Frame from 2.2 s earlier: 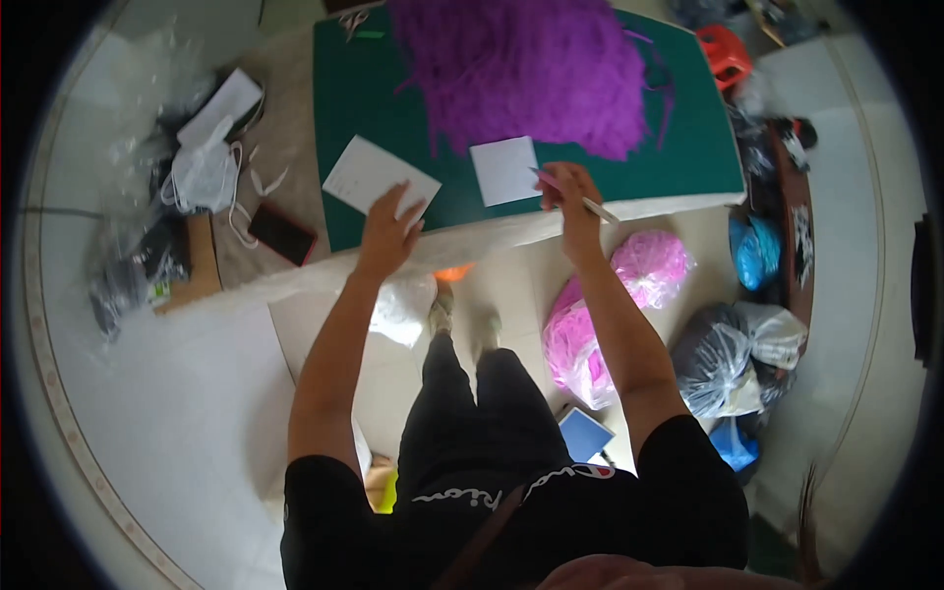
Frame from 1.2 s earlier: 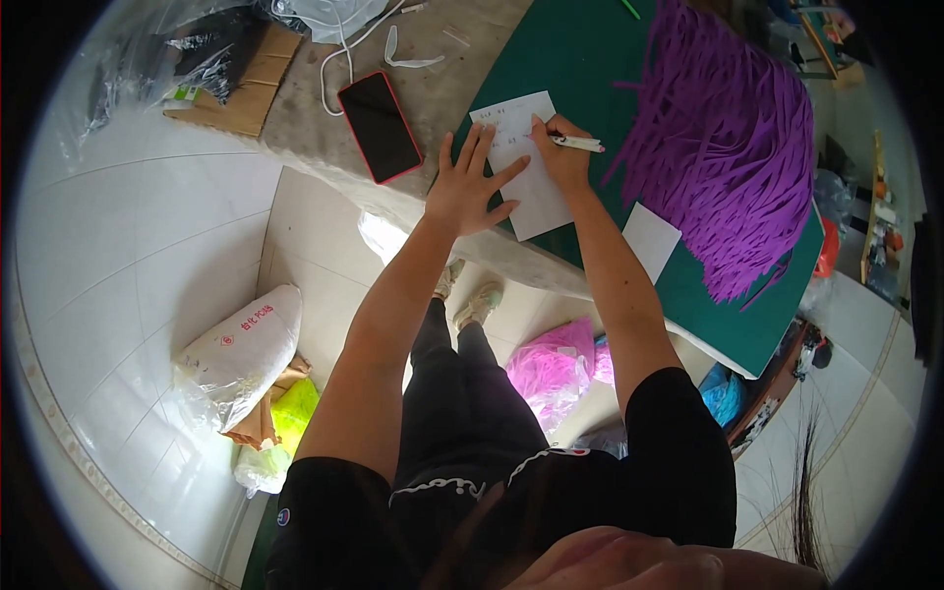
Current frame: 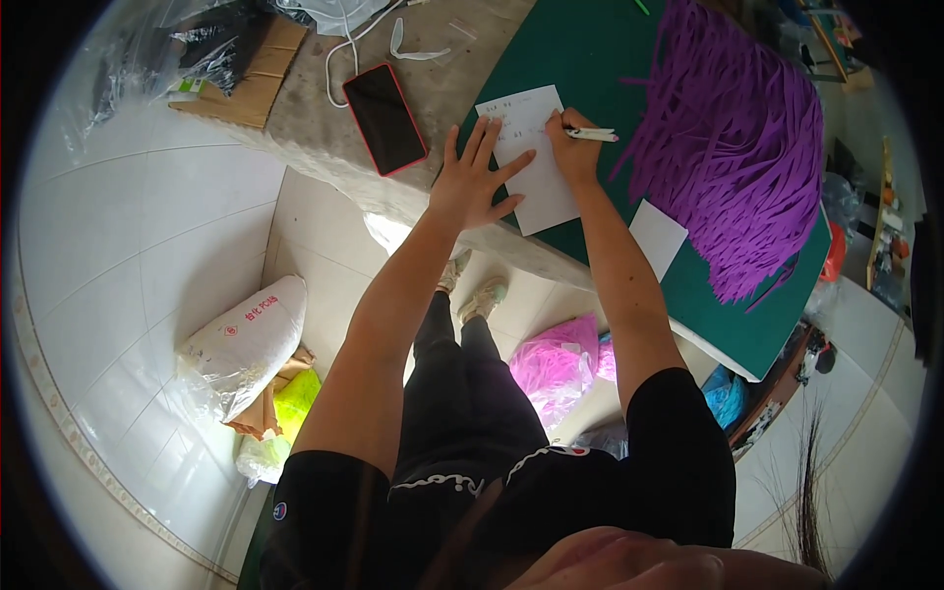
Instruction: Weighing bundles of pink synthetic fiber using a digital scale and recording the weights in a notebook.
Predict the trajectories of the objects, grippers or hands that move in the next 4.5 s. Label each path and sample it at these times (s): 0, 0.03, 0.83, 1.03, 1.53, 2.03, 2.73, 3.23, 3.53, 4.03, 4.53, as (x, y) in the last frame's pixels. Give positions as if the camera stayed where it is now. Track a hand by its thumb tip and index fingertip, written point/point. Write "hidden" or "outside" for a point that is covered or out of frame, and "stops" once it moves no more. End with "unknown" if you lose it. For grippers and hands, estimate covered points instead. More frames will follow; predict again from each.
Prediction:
white pen: (587, 134) (593, 133) (557, 153) (555, 152) (551, 151) (554, 151) stops
right hand: (550, 115)/(559, 135) (555, 113)/(563, 134) (516, 134)/(523, 150) (513, 133)/(521, 148) (513, 134)/(520, 148) (513, 135)/(520, 148) (516, 135)/(523, 148) (519, 132)/(526, 146) stops

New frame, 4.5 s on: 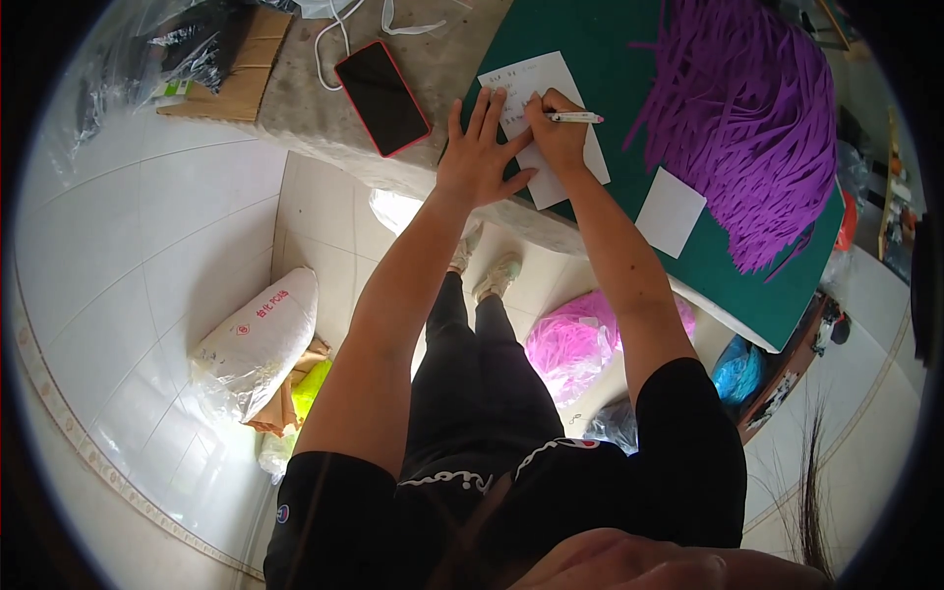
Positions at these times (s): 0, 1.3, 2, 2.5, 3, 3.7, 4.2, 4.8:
white pen: (571, 117) (572, 119) (623, 122) (625, 148) (625, 148) hidden hidden hidden
small white paper slip: hidden hidden hidden hidden (624, 402) (606, 373) (598, 378) (524, 425)
left hand: (531, 169)/(533, 129) (531, 169)/(536, 128) (528, 170)/(534, 117) (582, 298)/(601, 272) (583, 393)/(592, 384) (588, 410)/(590, 418) (588, 412)/(588, 420) (609, 367)/(624, 364)
right hand: (530, 98)/(537, 116) (537, 99)/(544, 117) (606, 148)/(623, 149) (521, 443)/(518, 444) (547, 418)/(543, 418) (584, 357)/(582, 359) (574, 373)/(573, 373) (491, 414)/(485, 417)

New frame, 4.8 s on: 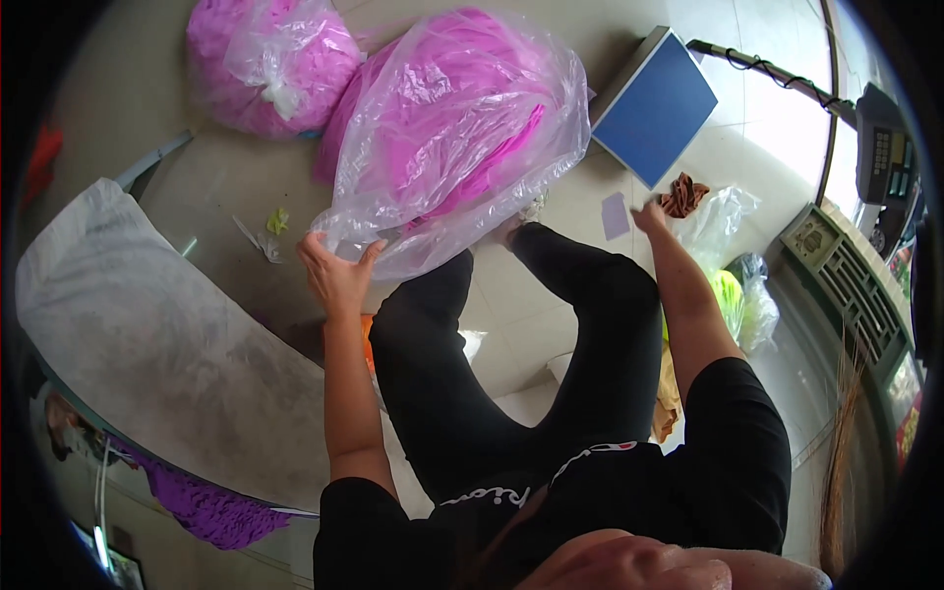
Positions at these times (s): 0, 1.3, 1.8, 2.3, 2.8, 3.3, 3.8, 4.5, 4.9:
large open clear bag of pink fiber: (450, 136) (452, 184) (454, 195) (457, 169) (447, 179) (422, 189) (518, 321) (742, 199) (735, 149)
left hand: (359, 243)/(321, 232) (336, 388)/(336, 377) (361, 403)/(362, 399) (397, 307)/(328, 277) (285, 350)/(275, 334) (285, 415)/(286, 429) outside (831, 439)/(822, 449) (845, 315)/(841, 324)
right hand: (630, 199)/(641, 197) (667, 148)/(659, 164) (633, 268)/(651, 266) (635, 256)/(646, 241) (647, 255)/(658, 239) (551, 186)/(537, 194) (799, 467)/(789, 455) (856, 330)/(855, 329) (838, 227)/(830, 221)

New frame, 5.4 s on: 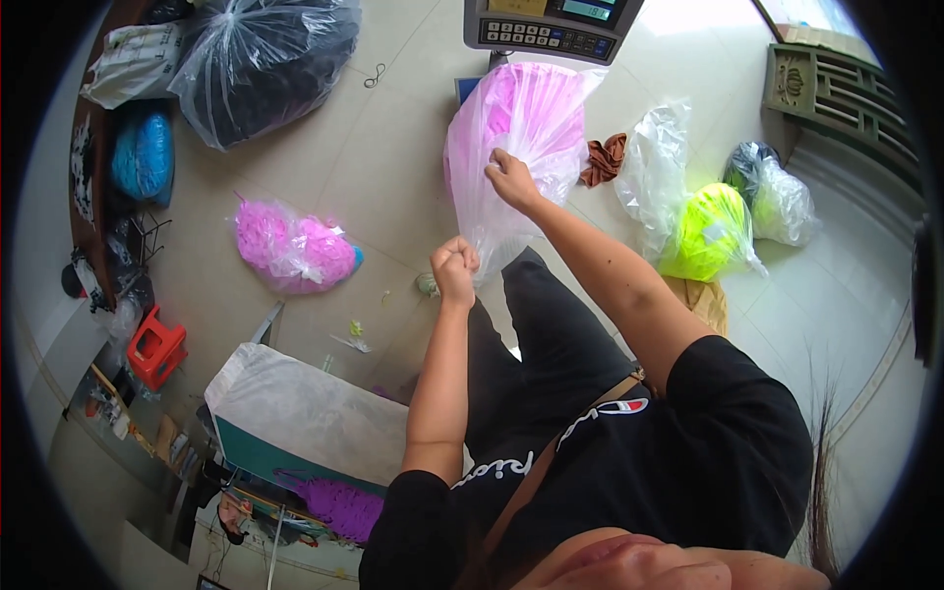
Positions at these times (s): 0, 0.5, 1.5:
left hand: (465, 263)/(466, 265) (465, 255)/(465, 261) (426, 233)/(422, 236)
right hand: (489, 167)/(494, 164) (488, 169)/(494, 167) (513, 155)/(515, 164)

